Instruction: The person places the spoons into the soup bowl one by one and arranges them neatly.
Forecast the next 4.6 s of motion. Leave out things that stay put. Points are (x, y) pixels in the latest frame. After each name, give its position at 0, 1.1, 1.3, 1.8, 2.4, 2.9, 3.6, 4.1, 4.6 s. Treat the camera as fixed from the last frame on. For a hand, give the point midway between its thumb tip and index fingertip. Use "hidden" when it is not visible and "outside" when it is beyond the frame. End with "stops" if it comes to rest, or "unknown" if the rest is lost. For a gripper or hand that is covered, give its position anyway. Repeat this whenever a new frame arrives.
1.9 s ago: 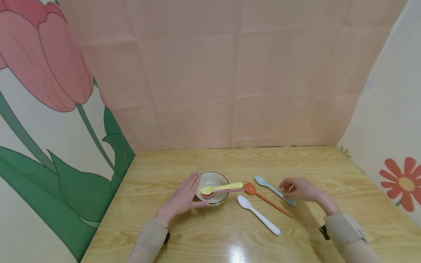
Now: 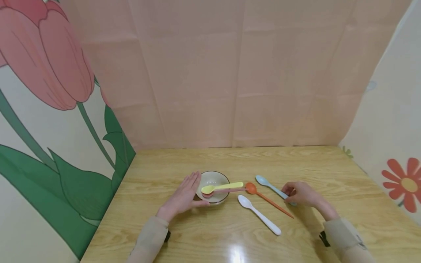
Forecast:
light blue plastic spoon: (275, 189) (274, 185) (274, 184) (274, 181) (272, 178) (268, 175) (261, 171) (255, 168) (249, 167)
right hand: (291, 198) (292, 194) (291, 193) (292, 190) (290, 186) (288, 182) (281, 176) (275, 174) (271, 171)

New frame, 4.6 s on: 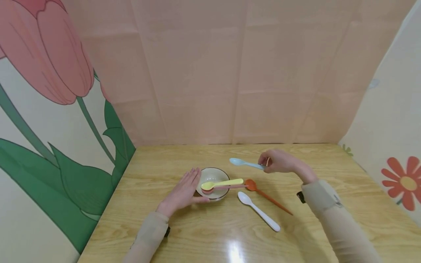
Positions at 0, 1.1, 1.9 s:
light blue plastic spoon: (249, 164) (232, 169) hidden
right hand: (271, 169) (254, 170) unknown

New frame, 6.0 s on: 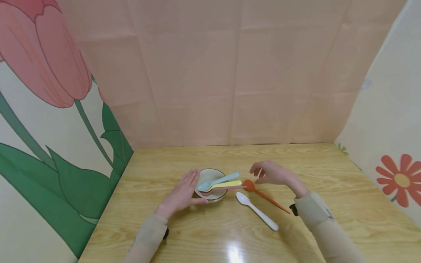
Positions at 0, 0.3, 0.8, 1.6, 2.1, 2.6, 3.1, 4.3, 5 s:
orange long-handled spoon: (265, 196) (265, 196) (265, 196) (265, 196) (265, 196) (264, 196) (264, 196) (269, 184) (265, 174)
right hand: (261, 179) (267, 182) (275, 188) (280, 198) (279, 202) (279, 202) (279, 201) (284, 188) (281, 177)

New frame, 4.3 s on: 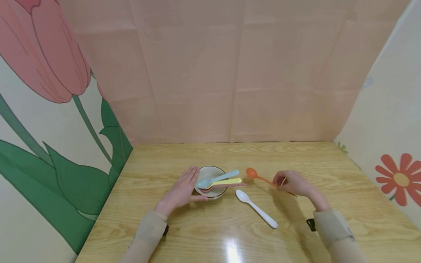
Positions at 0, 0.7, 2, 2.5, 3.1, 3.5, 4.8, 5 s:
orange long-handled spoon: (269, 182) (265, 172) (245, 164) (238, 165) (230, 168) (226, 170) (220, 174) (219, 174)
right hand: (284, 186) (280, 175) (261, 165) (253, 165) (246, 167) (242, 168) (234, 171) (234, 172)

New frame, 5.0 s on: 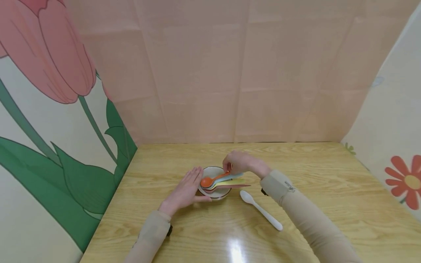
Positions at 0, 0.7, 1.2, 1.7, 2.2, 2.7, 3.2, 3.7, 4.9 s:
right hand: (237, 173) (238, 171) (244, 170) (251, 170) (258, 174) (264, 181) (270, 190) (275, 200) (273, 214)

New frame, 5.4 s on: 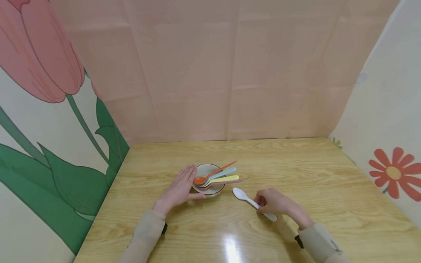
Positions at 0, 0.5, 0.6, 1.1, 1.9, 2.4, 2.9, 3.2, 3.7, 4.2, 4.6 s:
white plastic spoon: (253, 203) (257, 197) (258, 196) (264, 186) (263, 172) (256, 165) (247, 162) (242, 162) (235, 161) (227, 164) (222, 165)
right hand: (266, 208) (269, 202) (270, 201) (276, 192) (276, 176) (270, 169) (260, 164) (255, 163) (250, 161) (243, 161) (237, 162)

